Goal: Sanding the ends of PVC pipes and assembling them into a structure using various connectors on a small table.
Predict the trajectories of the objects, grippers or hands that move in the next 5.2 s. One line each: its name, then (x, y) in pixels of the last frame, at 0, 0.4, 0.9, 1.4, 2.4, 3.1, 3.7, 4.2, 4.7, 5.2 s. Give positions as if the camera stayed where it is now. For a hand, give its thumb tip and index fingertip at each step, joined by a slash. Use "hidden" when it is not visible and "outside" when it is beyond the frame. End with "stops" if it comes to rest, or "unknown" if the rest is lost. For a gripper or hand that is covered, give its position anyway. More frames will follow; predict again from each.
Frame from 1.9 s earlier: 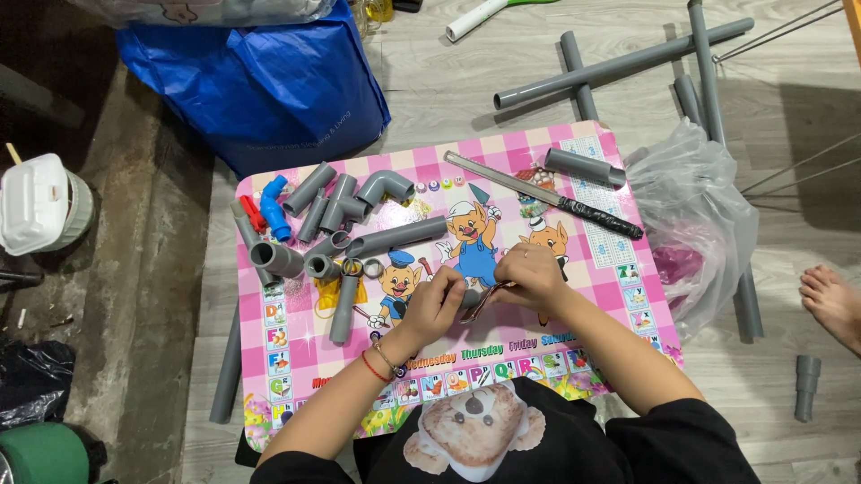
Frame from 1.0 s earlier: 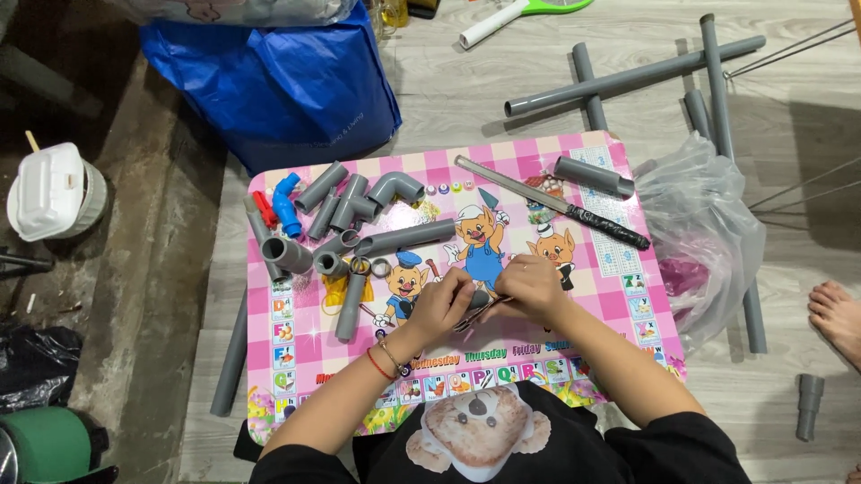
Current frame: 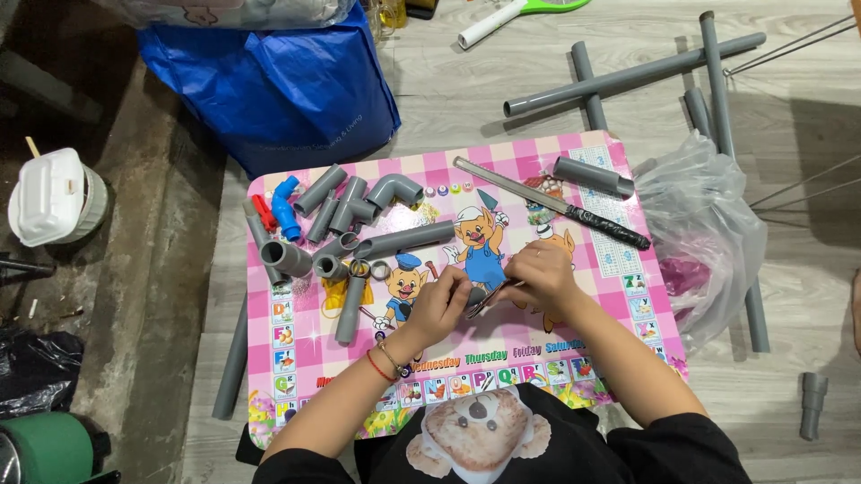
short grey angle-cut PVC pipe: (474, 294) (476, 296) (477, 297) (476, 298) (469, 295) (464, 291) (451, 290) (461, 290) stops
folded brown sandpaper: (488, 298) (488, 301) (489, 302) (483, 307) (483, 299) (476, 294) (473, 284) (464, 295) (484, 285) (483, 287)
left hand: (468, 283)/(466, 290) (469, 284)/(467, 291) (472, 287)/(468, 291) (473, 288)/(470, 289) (489, 320)/(474, 291) (485, 303)/(469, 290) (484, 287)/(479, 287) (489, 317)/(480, 280) (481, 306)/(474, 279) (480, 307)/(470, 281)
right hand: (487, 299)/(509, 277) (485, 306)/(506, 284) (489, 303)/(504, 281) (487, 309)/(497, 289) (478, 301)/(497, 284) (473, 303)/(493, 282) (481, 283)/(493, 274) (471, 297)/(482, 285) (482, 287)/(495, 273) (481, 287)/(499, 273)

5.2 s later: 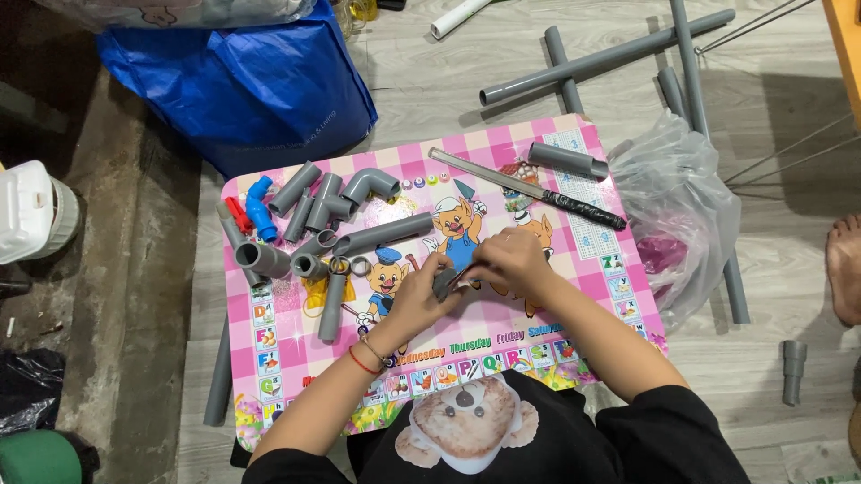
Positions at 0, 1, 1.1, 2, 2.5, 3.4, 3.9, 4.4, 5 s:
short grey angle-cut PVC pipe: (443, 281) (444, 283) (443, 286) (445, 280) (444, 277) (439, 277) (441, 279) (443, 279) (424, 271)
folded brown sandpaper: (460, 276) (465, 275) (462, 281) (452, 287) (452, 282) (462, 264) (460, 275) (450, 287) (499, 204)
left hand: (460, 296)/(450, 271) (466, 300)/(452, 270) (465, 300)/(451, 271) (457, 300)/(451, 271) (465, 297)/(450, 271) (463, 289)/(449, 269) (463, 296)/(448, 272) (463, 300)/(450, 273) (454, 273)/(432, 263)
right hand: (458, 276)/(476, 261) (464, 271)/(479, 253) (462, 275)/(474, 258) (454, 287)/(467, 269) (453, 282)/(470, 266) (462, 262)/(476, 241) (455, 282)/(466, 258) (453, 284)/(466, 266) (501, 212)/(519, 218)

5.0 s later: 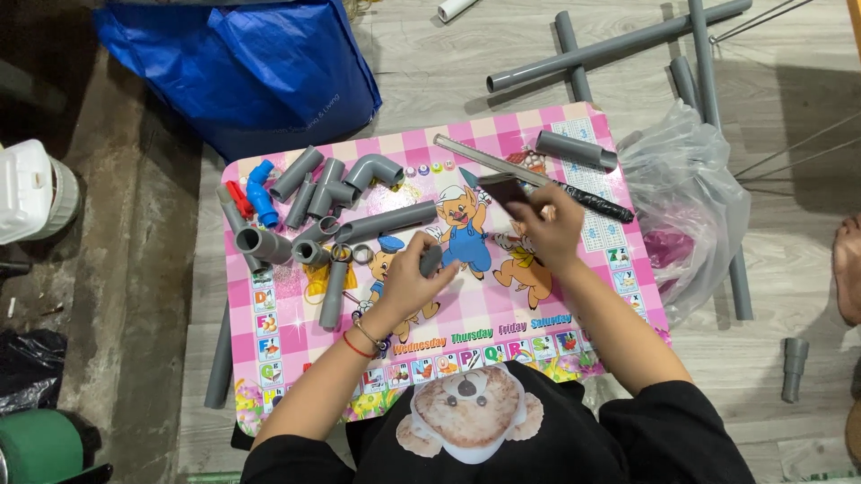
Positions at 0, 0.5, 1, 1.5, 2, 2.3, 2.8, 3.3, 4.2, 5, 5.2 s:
short grey angle-cut PVC pipe: (429, 261) (417, 261) (415, 267) (417, 269) (422, 279) (447, 271) (499, 214) (488, 236) (491, 245) stops
folded brown sandpaper: (507, 194) (500, 205) (494, 207) (472, 231) (461, 245) stops
left hand: (459, 263)/(437, 252) (436, 247)/(433, 267) (435, 251)/(435, 279) (434, 259)/(435, 273) (402, 245)/(433, 263) (423, 270)/(449, 258) (463, 268)/(457, 234) (463, 274)/(467, 245) (461, 274)/(462, 253) stops
right hand: (509, 202)/(527, 208) (504, 207)/(506, 217) (502, 210)/(497, 190) (484, 225)/(469, 220) (444, 288)/(446, 269) (443, 286)/(453, 262) (491, 221)/(494, 199) (493, 243)/(482, 237) (495, 250)/(477, 248) (487, 255)/(481, 249) (479, 256)/(471, 250)

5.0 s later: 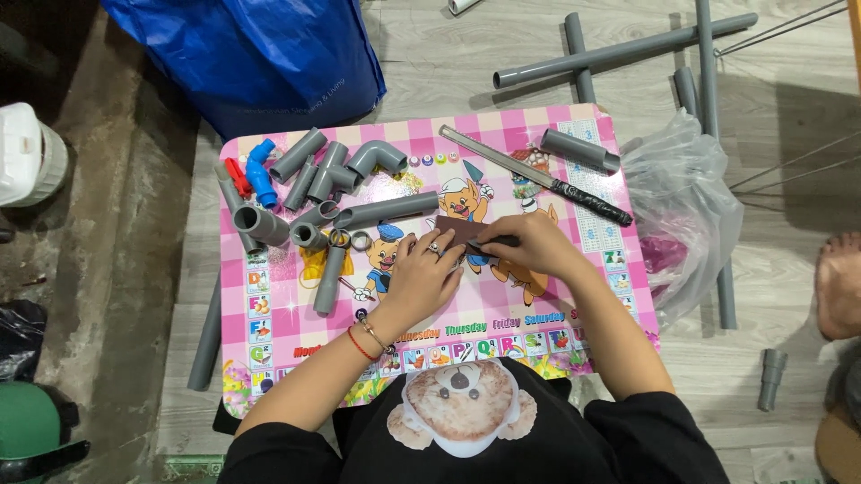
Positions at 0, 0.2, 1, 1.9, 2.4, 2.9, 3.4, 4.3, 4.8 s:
right hand: (488, 249)/(483, 243) (481, 251)/(474, 244) (479, 254)/(474, 250) (480, 254)/(475, 252) (483, 252)/(475, 248) (472, 249)/(465, 246) (486, 240)/(478, 237) (483, 249)/(476, 244) (471, 243)/(463, 235)

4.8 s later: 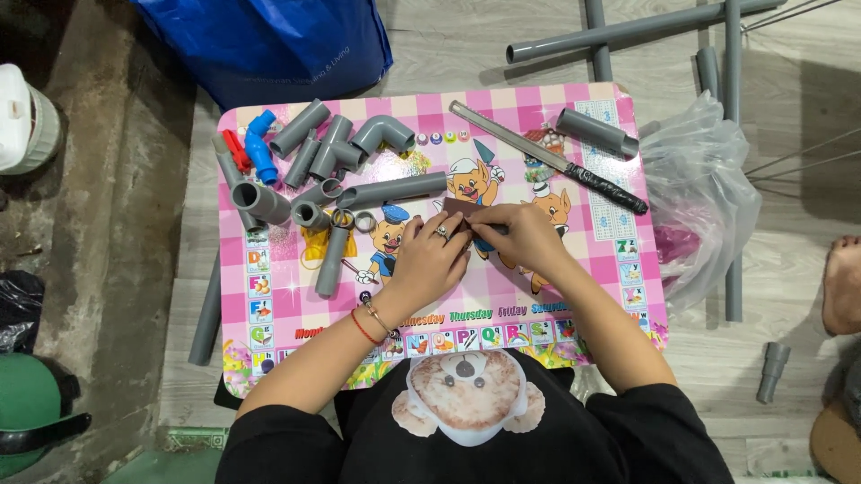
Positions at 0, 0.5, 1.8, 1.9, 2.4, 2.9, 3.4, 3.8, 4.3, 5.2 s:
short grey angle-cut PVC pipe: (494, 229) (505, 237) (493, 231) (508, 227) (495, 227) (510, 223) (510, 223) (507, 227) (494, 231) (519, 233)
right hand: (481, 230)/(472, 221) (496, 240)/(488, 236) (476, 231)/(471, 227) (495, 234)/(487, 228) (478, 228)/(471, 222) (496, 234)/(487, 228) (494, 232)/(487, 227) (492, 233)/(485, 229) (482, 240)/(474, 235) (507, 241)/(501, 240)

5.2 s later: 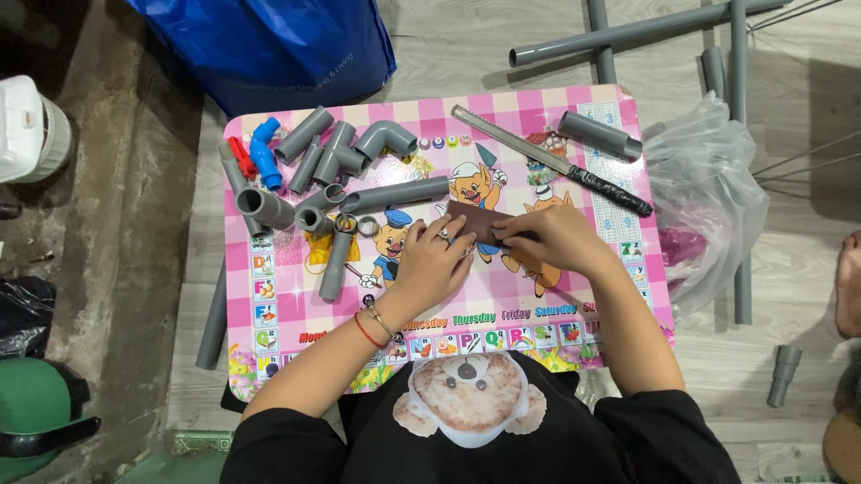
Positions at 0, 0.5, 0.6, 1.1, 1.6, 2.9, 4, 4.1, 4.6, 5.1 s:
short grey angle-cut PVC pipe: (523, 235) (527, 197) (519, 197) (511, 218) (514, 219) (507, 214) (521, 205) (501, 217) (505, 215) (510, 216)
right hand: (510, 242)/(505, 242) (519, 210)/(521, 187) (519, 203)/(518, 185) (504, 220)/(503, 210) (507, 217)/(503, 209) (500, 207)/(497, 206) (506, 196)/(500, 190) (490, 211)/(483, 207) (499, 213)/(489, 210) (502, 218)/(495, 212)

